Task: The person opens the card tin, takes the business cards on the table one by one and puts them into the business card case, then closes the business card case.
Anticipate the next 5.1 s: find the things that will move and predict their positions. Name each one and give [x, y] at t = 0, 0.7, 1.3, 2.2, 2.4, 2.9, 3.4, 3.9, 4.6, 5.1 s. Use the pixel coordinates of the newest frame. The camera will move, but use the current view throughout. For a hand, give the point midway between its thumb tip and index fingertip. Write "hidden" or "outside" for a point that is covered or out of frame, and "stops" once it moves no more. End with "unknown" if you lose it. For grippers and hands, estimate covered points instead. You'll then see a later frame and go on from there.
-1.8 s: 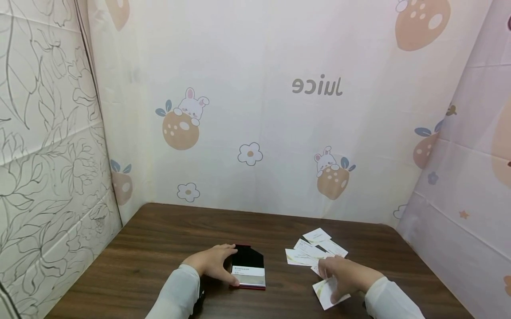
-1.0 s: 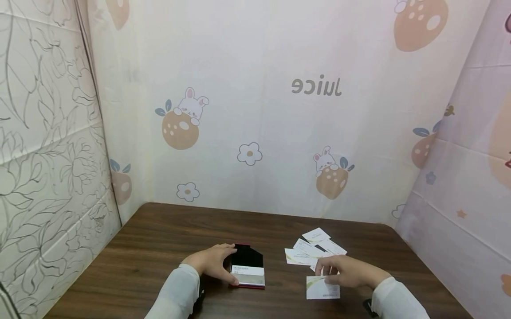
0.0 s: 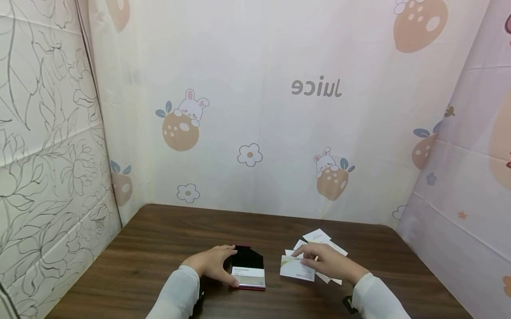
white business card: [298, 269] [263, 258] [250, 262] [248, 264] [248, 267] [248, 271] stops
right hand: [305, 262] [274, 251] [260, 254] [258, 257] [259, 261] [258, 270] [258, 272] [258, 273] [277, 257] [311, 239]

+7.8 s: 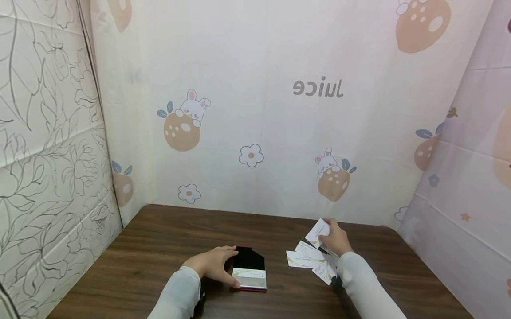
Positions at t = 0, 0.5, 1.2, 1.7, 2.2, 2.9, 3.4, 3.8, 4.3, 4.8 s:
white business card: [319, 233] [316, 229] [303, 227] [272, 238] [253, 252] [250, 263] [250, 266] [249, 270] stops
right hand: [331, 229] [329, 229] [314, 225] [283, 238] [265, 248] [259, 256] [258, 261] [256, 267] [256, 272] [257, 273]

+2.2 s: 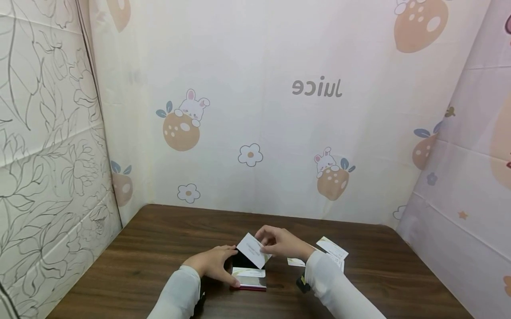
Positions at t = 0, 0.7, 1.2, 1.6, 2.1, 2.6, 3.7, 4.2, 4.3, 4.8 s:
white business card: [253, 251] [250, 262] [249, 266] [248, 269] stops
right hand: [265, 247] [259, 256] [258, 260] [256, 266] [256, 271] [257, 272] [286, 255] [315, 246] [323, 246] [341, 250]

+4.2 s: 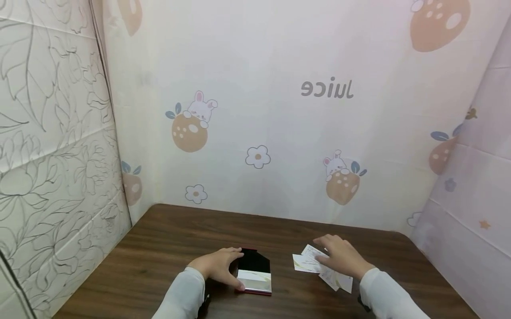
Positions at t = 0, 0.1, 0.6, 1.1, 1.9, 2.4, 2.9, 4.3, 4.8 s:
white business card: [339, 255] [339, 255] [340, 253] [339, 252] [338, 252] [339, 249] [337, 249] [256, 261] [255, 269]
right hand: [323, 251] [331, 251] [350, 257] [350, 258] [349, 256] [350, 246] [345, 244] [267, 256] [263, 265]

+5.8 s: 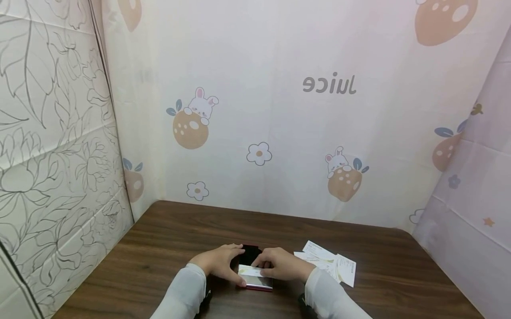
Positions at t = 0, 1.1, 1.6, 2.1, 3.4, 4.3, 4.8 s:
white business card: [318, 251] [318, 251] [318, 251] [316, 250] [317, 245] [289, 248] [262, 257]
right hand: [263, 272] [296, 254] [322, 249] [327, 254] [326, 239] [297, 242] [268, 251]

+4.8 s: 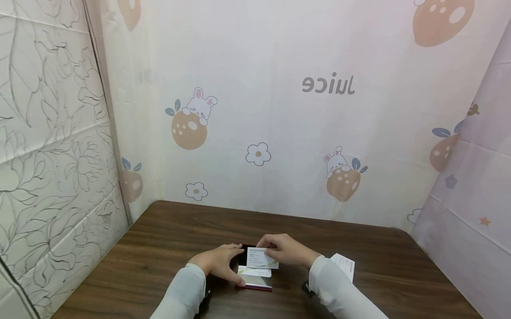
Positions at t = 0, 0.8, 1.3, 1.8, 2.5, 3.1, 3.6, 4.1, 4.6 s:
white business card: [263, 258] [254, 264] [254, 268] [254, 271] stops
right hand: [268, 252] [259, 257] [260, 266] [260, 271] [261, 273] [269, 264] [300, 252] [316, 257] [318, 260]

